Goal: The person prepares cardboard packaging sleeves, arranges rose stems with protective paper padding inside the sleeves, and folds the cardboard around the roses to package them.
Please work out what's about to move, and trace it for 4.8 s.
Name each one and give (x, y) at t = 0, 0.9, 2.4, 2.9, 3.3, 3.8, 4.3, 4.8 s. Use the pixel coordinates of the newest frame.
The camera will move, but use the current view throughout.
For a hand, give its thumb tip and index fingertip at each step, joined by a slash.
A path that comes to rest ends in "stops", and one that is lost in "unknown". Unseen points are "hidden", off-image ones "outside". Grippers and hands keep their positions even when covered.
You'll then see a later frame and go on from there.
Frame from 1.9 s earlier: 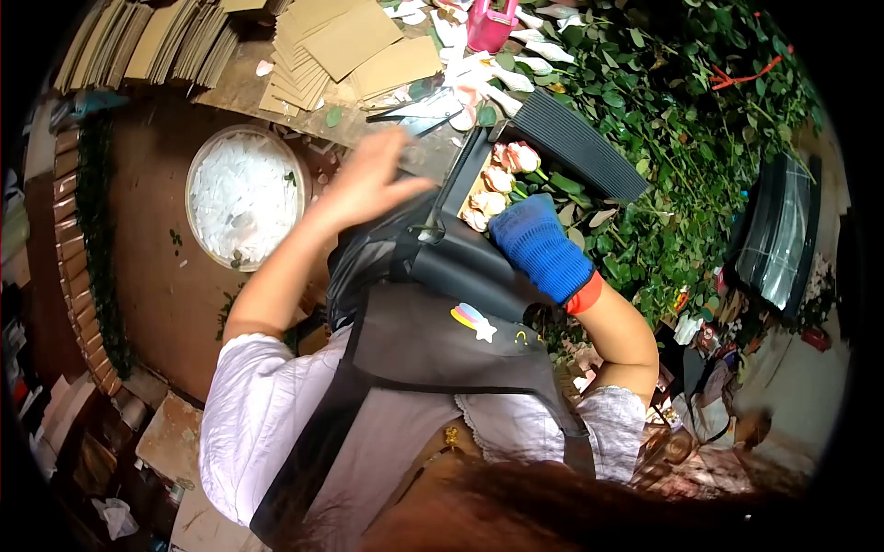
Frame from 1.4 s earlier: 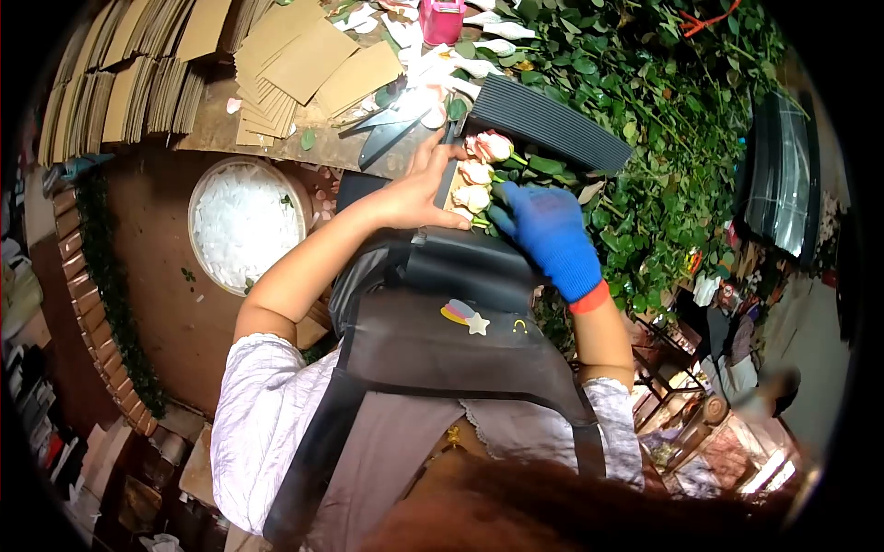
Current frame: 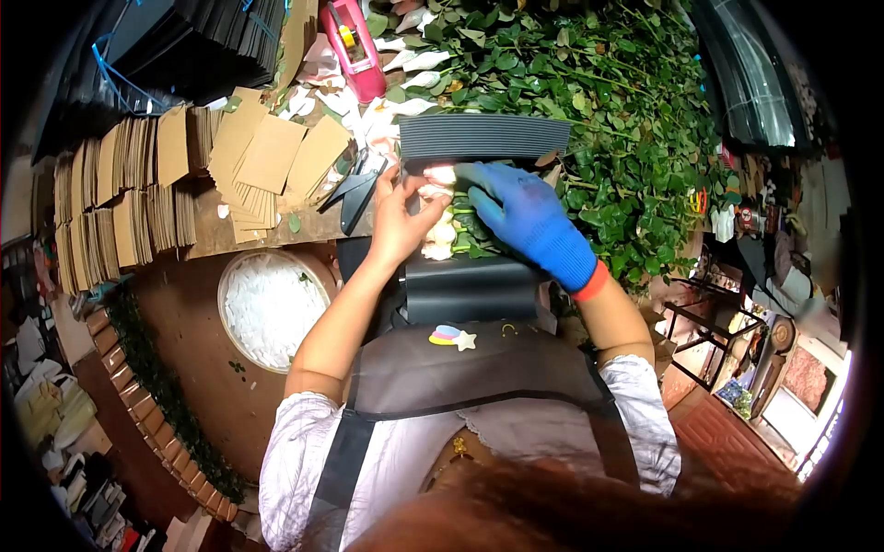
black corrugated cardboard sleeve: (472, 214) (487, 236) (491, 199) (493, 214) (487, 211) (492, 194) stops
bunch of pale pink roses: (439, 207) (436, 188) hidden hidden hidden hidden hidden hidden
brown cardboard card: (316, 157) (316, 157) (303, 190) (443, 218) (451, 212) (453, 205) stops
left hand: (443, 203)/(428, 184) (442, 198)/(429, 183) (466, 223)/(470, 177) (473, 227)/(477, 196) (410, 220)/(424, 204) (453, 238)/(455, 224) stops
right hand: (473, 192)/(467, 171) (627, 324)/(573, 288) (302, 157)/(306, 155) (451, 209)/(456, 211) (461, 207)/(486, 216) (571, 47)/(571, 33) (594, 43)/(593, 41) (617, 40)/(613, 33)

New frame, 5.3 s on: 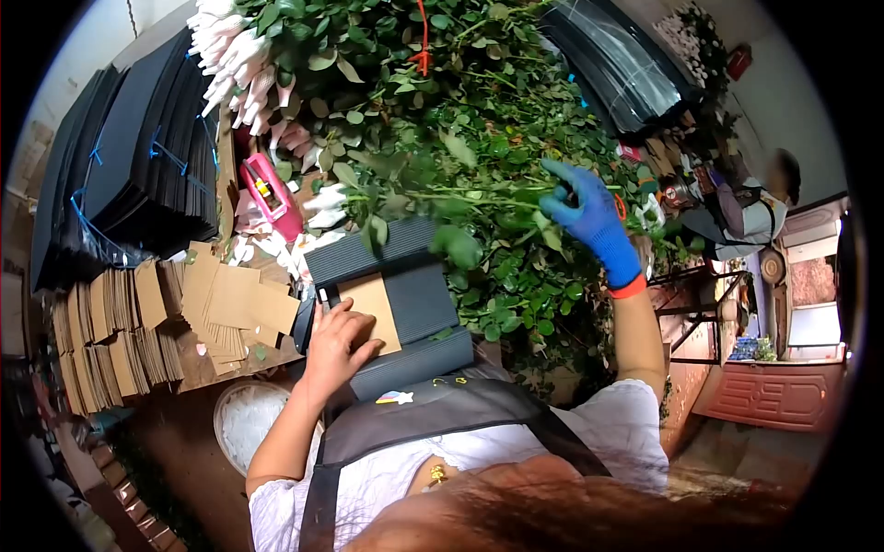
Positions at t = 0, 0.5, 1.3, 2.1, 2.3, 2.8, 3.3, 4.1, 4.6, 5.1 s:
rose stem with white net cap: hidden hidden (347, 324) (379, 347) (373, 352) (382, 353) (375, 353) stops
rose stem with white net cap: hidden hidden hidden hidden hidden hidden (307, 272) (291, 185) (369, 323) (375, 332)
left hand: (377, 344)/(370, 321) (374, 344)/(370, 326) (381, 359)/(342, 290) (368, 356)/(372, 335) (368, 362)/(373, 343) (368, 362)/(376, 346) (372, 360)/(378, 344) (371, 362)/(374, 327) (372, 361)/(366, 314) (369, 343)/(372, 321)
right hand: (548, 201)/(546, 168) (491, 216)/(493, 205) (561, 265)/(556, 259) (508, 174)/(497, 157) (498, 139)/(489, 116) (442, 90)/(441, 88) (512, 93)/(489, 80) (569, 205)/(553, 182) (561, 288)/(547, 274) (581, 198)/(584, 198)

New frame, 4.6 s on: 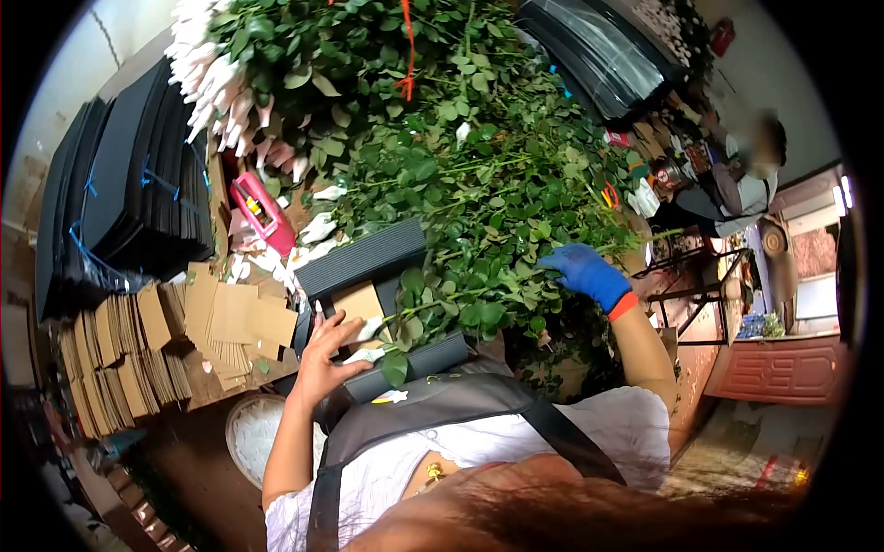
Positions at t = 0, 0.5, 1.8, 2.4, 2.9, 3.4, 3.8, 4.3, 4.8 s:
black corrugated cardboard sleeve: (383, 301) (384, 299) (375, 283) (374, 284) (375, 285) (375, 284) (375, 285) (373, 289) (376, 295)
small bunch of net-capped roses: hidden hidden (204, 53) (196, 64) (228, 125) (317, 247) stops
bunch of net-capped roses: hidden hidden hidden hidden (194, 50) (200, 52) (212, 80) (166, 10) (213, 98)
red plastic tie strap: (410, 48) (410, 48) (410, 48) (335, 5) (372, 31) (385, 52) outside outside (405, 9)
left hand: (369, 367)/(359, 322) (364, 349)/(366, 328) (368, 354)/(363, 342) stops
right hand: (554, 281)/(538, 269) (571, 189)/(574, 188) (460, 71)/(460, 69) (362, 10)/outside (409, 84)/(396, 72) outside (338, 18)/(339, 14) outside (361, 38)/(359, 19)

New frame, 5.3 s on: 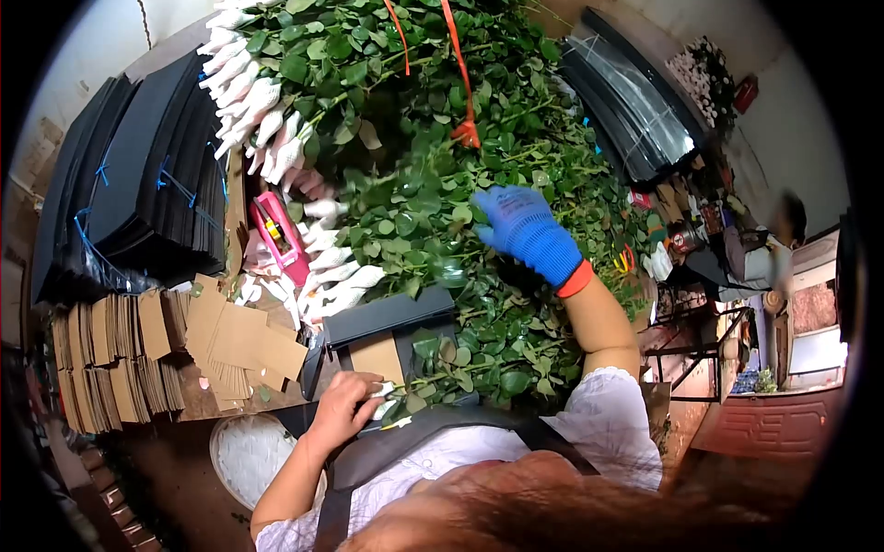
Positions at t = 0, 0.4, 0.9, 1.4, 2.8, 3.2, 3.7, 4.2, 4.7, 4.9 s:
rose stem with white net cap: hidden hidden hidden hidden hidden (839, 274) (273, 437) (367, 368) (382, 374) (382, 374)
left hand: (380, 402)/(377, 392) (381, 401)/(378, 391) (381, 402)/(379, 390) (381, 398)/(377, 392) (382, 400)/(379, 392) (382, 400)/(378, 392) (380, 395)/(377, 388) (385, 397)/(360, 350) (384, 398)/(375, 364) (384, 399)/(375, 364)
right hand: (480, 232)/(481, 204) (441, 208)/(425, 198) (472, 272)/(451, 251) (436, 194)/(428, 191) (714, 234)/(726, 212) (672, 174)/(671, 145) (422, 216)/(391, 207) (530, 331)/(521, 328) (434, 184)/(425, 175) (419, 172)/(411, 162)

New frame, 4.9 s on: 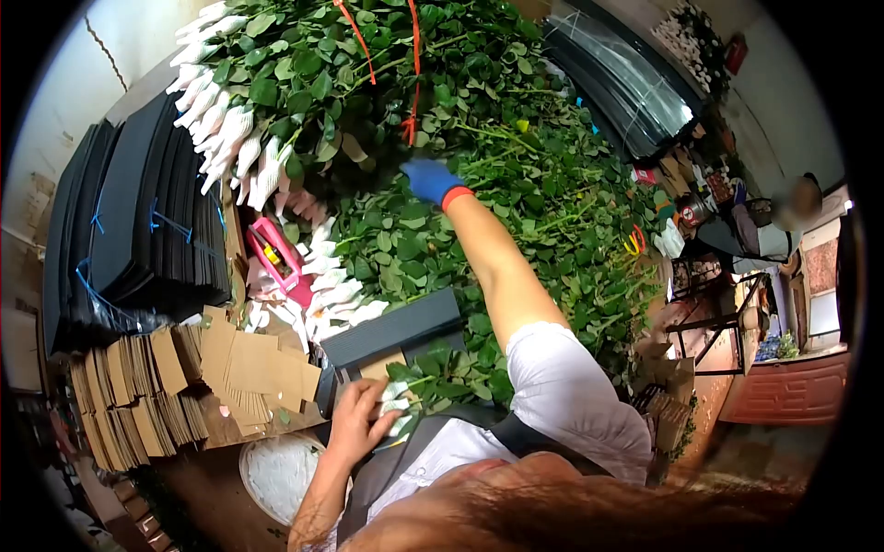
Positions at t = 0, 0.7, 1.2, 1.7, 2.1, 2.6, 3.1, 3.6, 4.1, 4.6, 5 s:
rose stem with white net cap: hidden hidden hidden (329, 215) (334, 232) (294, 195) (274, 159) (378, 366) (377, 362) (383, 370) (389, 367)
rose stem with white net cap: hidden hidden hidden hidden hidden hidden hidden hidden hidden (412, 210) (390, 203)
left hand: (398, 414)/(385, 381) (392, 399)/(392, 386) (390, 398)/(391, 386) (391, 397)/(391, 384) (390, 398)/(391, 384) (391, 399)/(390, 387) (393, 396)/(390, 386) (394, 394)/(358, 358) (393, 395)/(383, 372) stops
right hand: (412, 177)/(403, 168) (470, 144)/(470, 129) (435, 190)/(422, 183) (436, 150)/(419, 134) (459, 210)/(452, 199) (478, 154)/(472, 137) (529, 172)/(508, 144) (552, 304)/(526, 297) (538, 271)/(543, 244) (595, 174)/(586, 159) (599, 95)/(585, 78)

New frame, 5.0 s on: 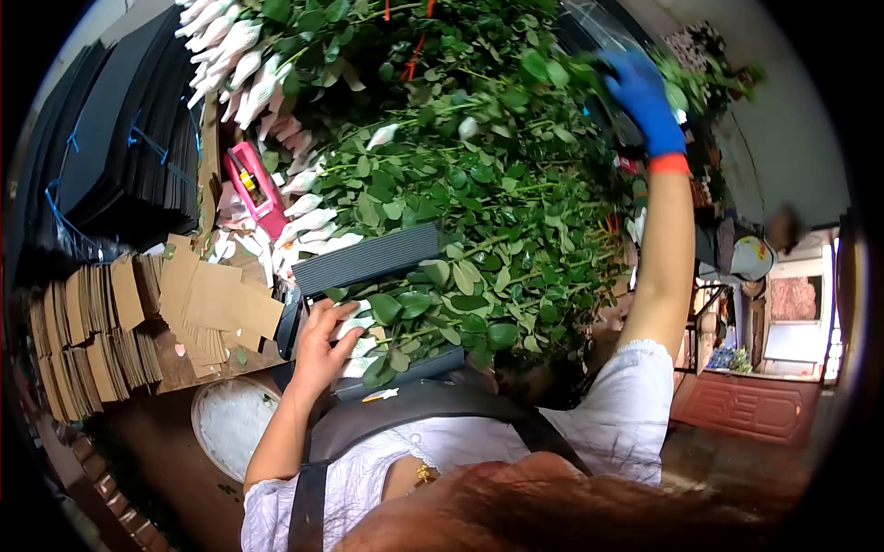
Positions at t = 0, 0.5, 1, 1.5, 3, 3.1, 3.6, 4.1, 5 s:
rose stem with white net cap: hidden hidden hidden hidden (296, 212) (206, 174) (309, 321) (347, 310) (353, 293)
left hand: (361, 333)/(354, 306) (360, 334)/(352, 308) (360, 332)/(353, 306) (359, 331)/(352, 305) (361, 332)/(354, 307) (361, 331)/(354, 305) (362, 329)/(347, 305) (357, 330)/(334, 296) (294, 328)/(294, 333)
right hand: (606, 74)/(596, 56) (442, 163)/(436, 144) (486, 69)/(477, 45) (496, 253)/(488, 238) (438, 112)/(425, 102) (425, 96)/(411, 81) (504, 208)/(474, 191) (460, 289)/(437, 259) (373, 304)/(380, 284)

